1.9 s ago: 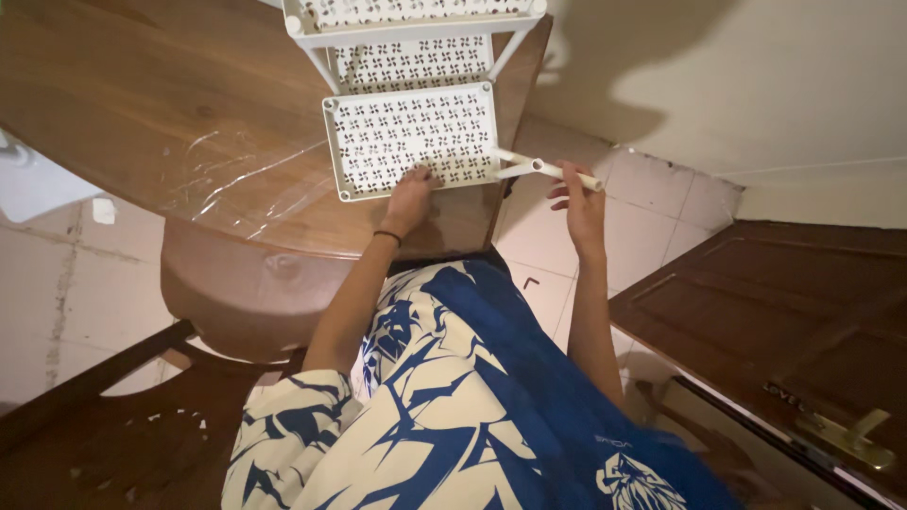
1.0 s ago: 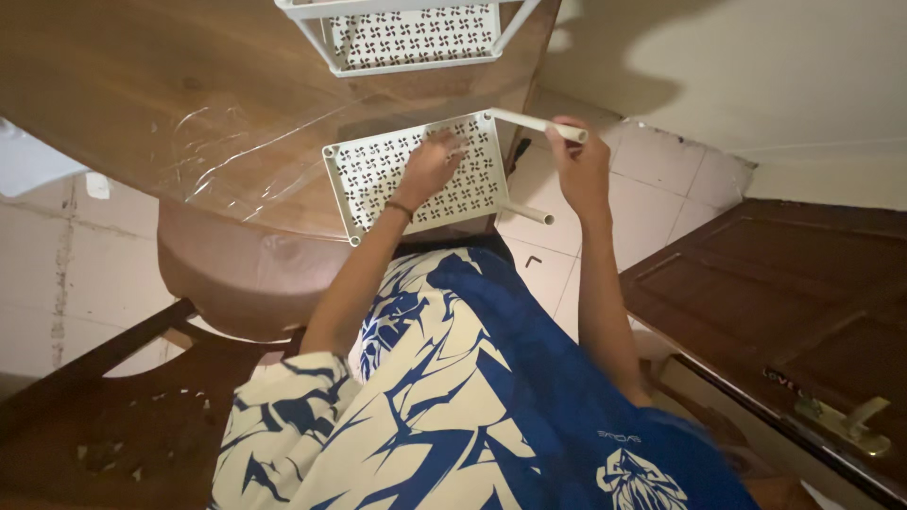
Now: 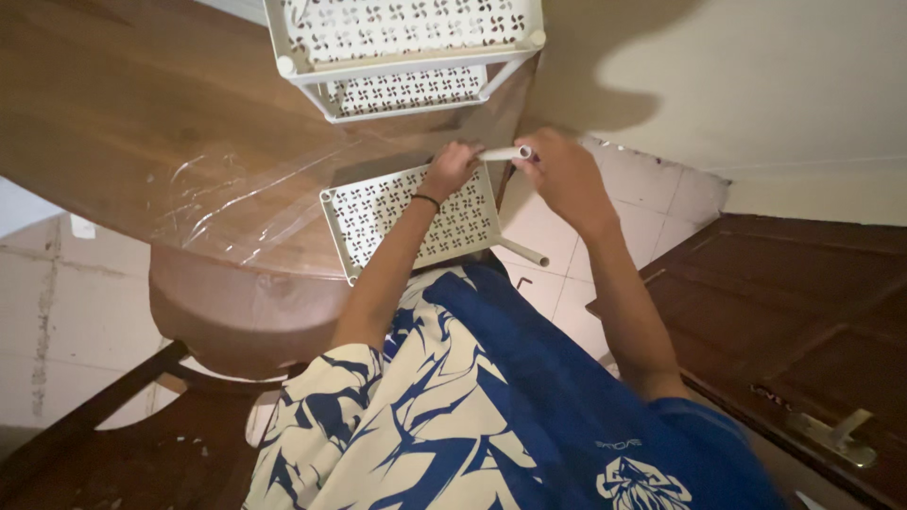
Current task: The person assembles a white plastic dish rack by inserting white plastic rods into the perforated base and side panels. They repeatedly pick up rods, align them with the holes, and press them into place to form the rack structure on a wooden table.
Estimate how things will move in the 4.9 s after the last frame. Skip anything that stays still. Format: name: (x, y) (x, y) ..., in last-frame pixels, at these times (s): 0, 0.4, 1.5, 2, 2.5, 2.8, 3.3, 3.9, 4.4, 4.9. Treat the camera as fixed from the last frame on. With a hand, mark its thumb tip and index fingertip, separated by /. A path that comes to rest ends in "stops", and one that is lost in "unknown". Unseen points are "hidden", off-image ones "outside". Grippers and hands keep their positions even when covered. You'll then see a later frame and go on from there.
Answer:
white perforated plastic tray: (411, 220) (412, 221) (407, 229) (410, 223) (410, 222) (411, 226) (395, 193) (390, 211) (401, 218) (380, 172)
white plastic rod: (503, 153) (497, 157) (496, 160) (487, 158) hidden hidden hidden (470, 156) (470, 150) (490, 143)
left hand: (479, 163)/(481, 149) (476, 161)/(482, 147) (477, 170)/(478, 159) (481, 166)/(475, 161) (480, 167)/(478, 155) (482, 166)/(482, 160) (438, 170)/(433, 147) (415, 196)/(399, 164) (401, 199)/(391, 179) (394, 155)/(359, 126)
right hand: (516, 161)/(521, 146) (499, 169)/(510, 160) (513, 165)/(517, 165) (490, 160)/(503, 156) (493, 173)/(495, 176) (493, 170)/(495, 174) (496, 162)/(496, 166) (490, 163)/(487, 166) (492, 170)/(492, 174) (526, 188)/(524, 169)

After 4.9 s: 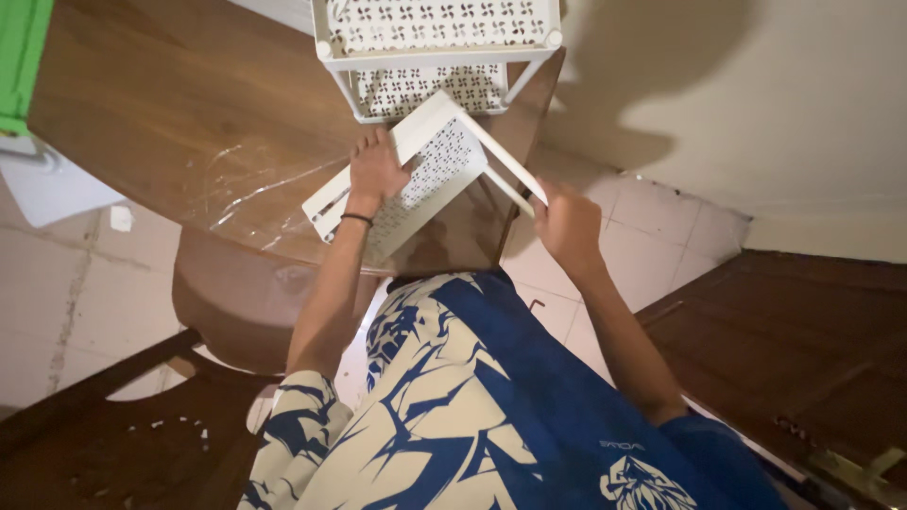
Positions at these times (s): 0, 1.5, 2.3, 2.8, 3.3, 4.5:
white perforated plastic tray: (397, 177) (410, 199) (418, 200) (411, 208) (419, 197) (426, 193)
white plastic rod: (506, 157) (491, 137) (485, 122) (472, 132) (492, 125) (518, 123)
left hand: (412, 163)/(381, 133) (415, 154)/(418, 148) (419, 162)/(417, 167) (416, 162)/(409, 165) (360, 191)/(332, 153) (354, 212)/(342, 183)
right hand: (539, 202)/(538, 184) (497, 148)/(499, 132) (483, 120)/(488, 108) (466, 138)/(473, 121) (547, 174)/(545, 138) (514, 220)/(516, 217)

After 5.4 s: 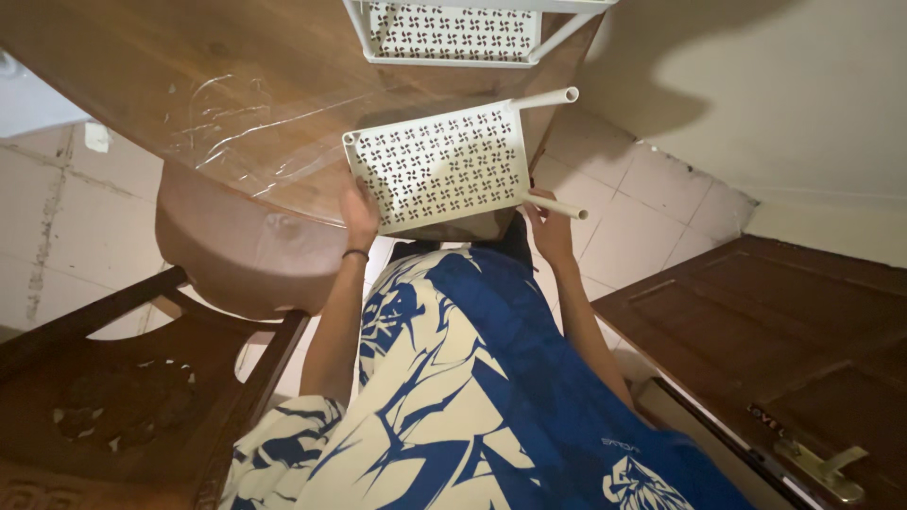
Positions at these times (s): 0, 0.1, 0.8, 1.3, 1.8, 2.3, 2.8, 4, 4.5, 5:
white perforated plastic tray: (438, 166) (439, 165) (434, 174) (420, 179) (419, 179) (418, 176) (421, 175) (412, 176) stops
white plastic rod: (546, 99) (547, 98) (542, 109) (505, 113) (503, 112) (501, 112) (500, 111) (502, 129) (521, 129) (519, 131)
left hand: (362, 177)/(356, 161) (363, 181)/(354, 159) (418, 161)/(412, 133) (493, 123)/(490, 116) (481, 127)/(486, 117) (493, 121)/(490, 113) (492, 124)/(491, 113) (492, 140)/(488, 134) (485, 138)/(487, 128) (485, 138)/(486, 123)
right hand: (526, 202)/(529, 192) (525, 203)/(529, 192) (568, 158)/(591, 116) (523, 118)/(515, 114) (500, 138)/(501, 140) (501, 109)/(512, 111) (519, 109)/(521, 114) (513, 135)/(511, 138) (502, 145)/(511, 141) (500, 146)/(502, 146)

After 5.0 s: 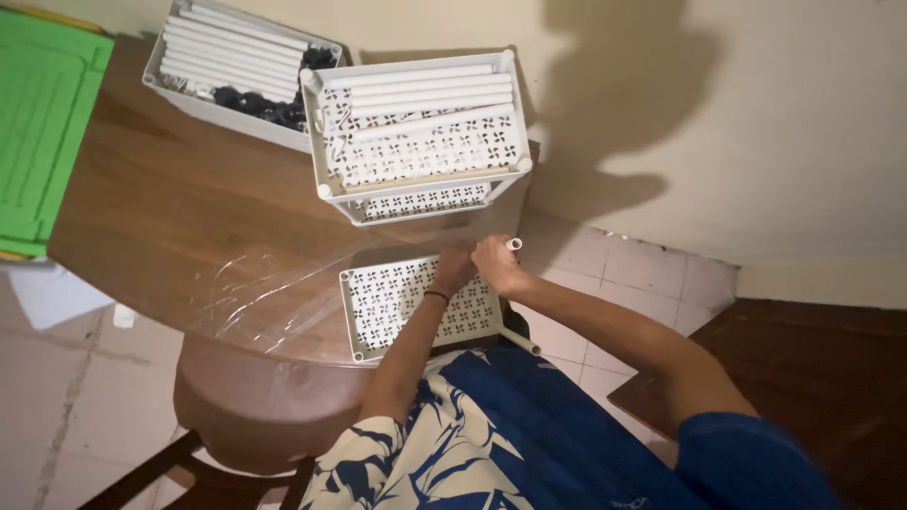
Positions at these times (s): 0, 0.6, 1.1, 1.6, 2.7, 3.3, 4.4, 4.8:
right hand: (493, 263)/(496, 263) (486, 255)/(486, 251) (497, 261)/(497, 262) (487, 259)/(486, 259) (490, 266)/(491, 258) (484, 257)/(483, 257) (484, 243)/(492, 246) (501, 245)/(502, 230)

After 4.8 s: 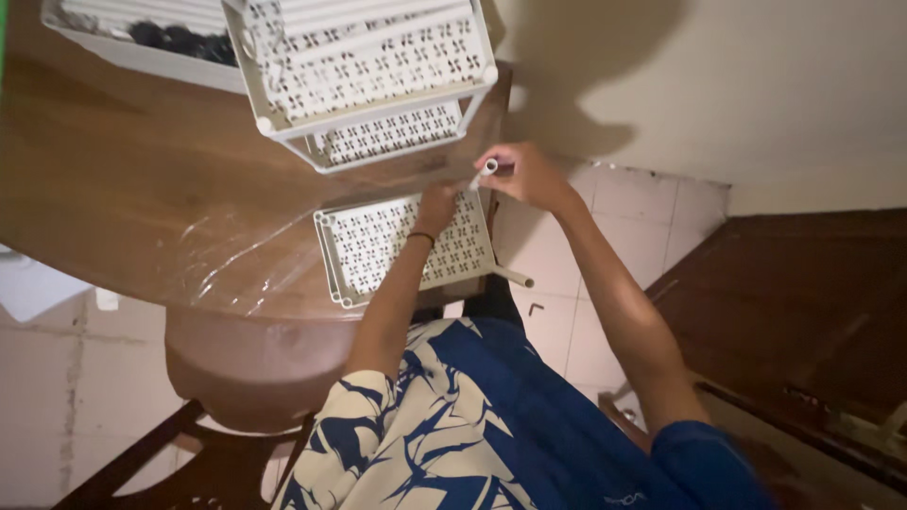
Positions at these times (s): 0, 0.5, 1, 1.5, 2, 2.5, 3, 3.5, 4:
white perforated plastic tray: (408, 245) (417, 244) (406, 243) (413, 236) (410, 230) (402, 238) (393, 235) (379, 229) (380, 227)
white plastic rod: (482, 174) (495, 169) (496, 175) (506, 162) (506, 167) (494, 178) (482, 168) (455, 147) (455, 142)
left hand: (453, 199)/(469, 182) (457, 197)/(477, 186) (453, 193)/(461, 189) (463, 185)/(478, 177) (460, 185)/(478, 173) (394, 196)/(396, 181) (319, 244)/(318, 235) (303, 253)/(310, 246) (303, 253)/(308, 245)
right hand: (479, 186)/(480, 169) (469, 172)/(487, 174) (471, 189)/(500, 175) (483, 147)/(500, 173) (504, 136)/(499, 166) (496, 206)/(509, 196) (469, 236)/(469, 236) (454, 222)/(450, 222) (456, 220)/(461, 214)

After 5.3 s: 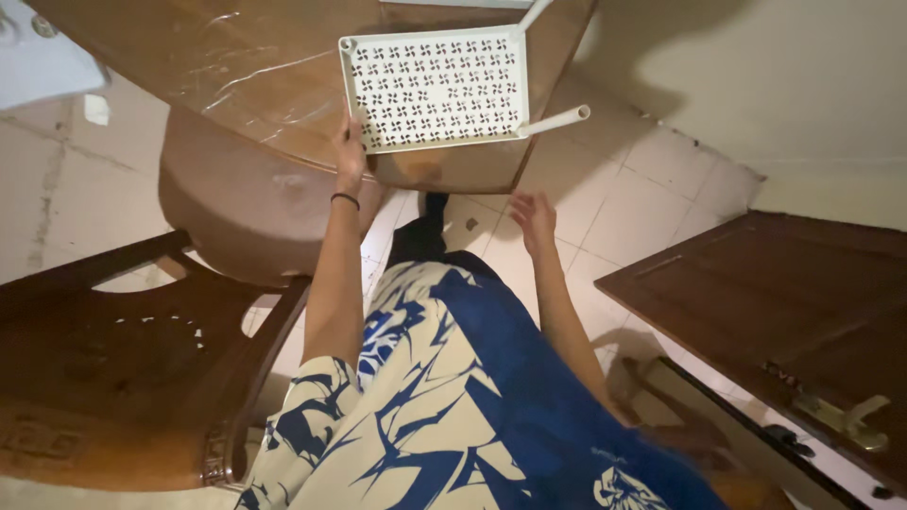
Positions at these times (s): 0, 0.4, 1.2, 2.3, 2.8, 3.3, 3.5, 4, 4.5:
white perforated plastic tray: (437, 88) (465, 86) (511, 121) (497, 146) (485, 133) (485, 122) (484, 126) (491, 132) (495, 137)
white plastic rod: (537, 10) outside (628, 73) stops
white plastic rod: hidden hidden hidden (520, 136) (440, 176) (436, 191) (432, 200) (416, 205) (436, 183)
left hand: (356, 112)/(348, 94) (388, 114)/(393, 109) outside (456, 140)/(480, 116) (411, 182)/(400, 146) (413, 185)/(404, 159) (411, 183)/(408, 164) (414, 181)/(419, 173) (414, 186)/(419, 179)
right hand: (536, 188)/(522, 191) (564, 213)/(556, 211) (517, 165)/(515, 166) (531, 176)/(551, 141) (455, 195)/(455, 177) (450, 216)/(449, 197) (446, 218)/(446, 199) (423, 219)/(413, 199) (427, 219)/(411, 198)

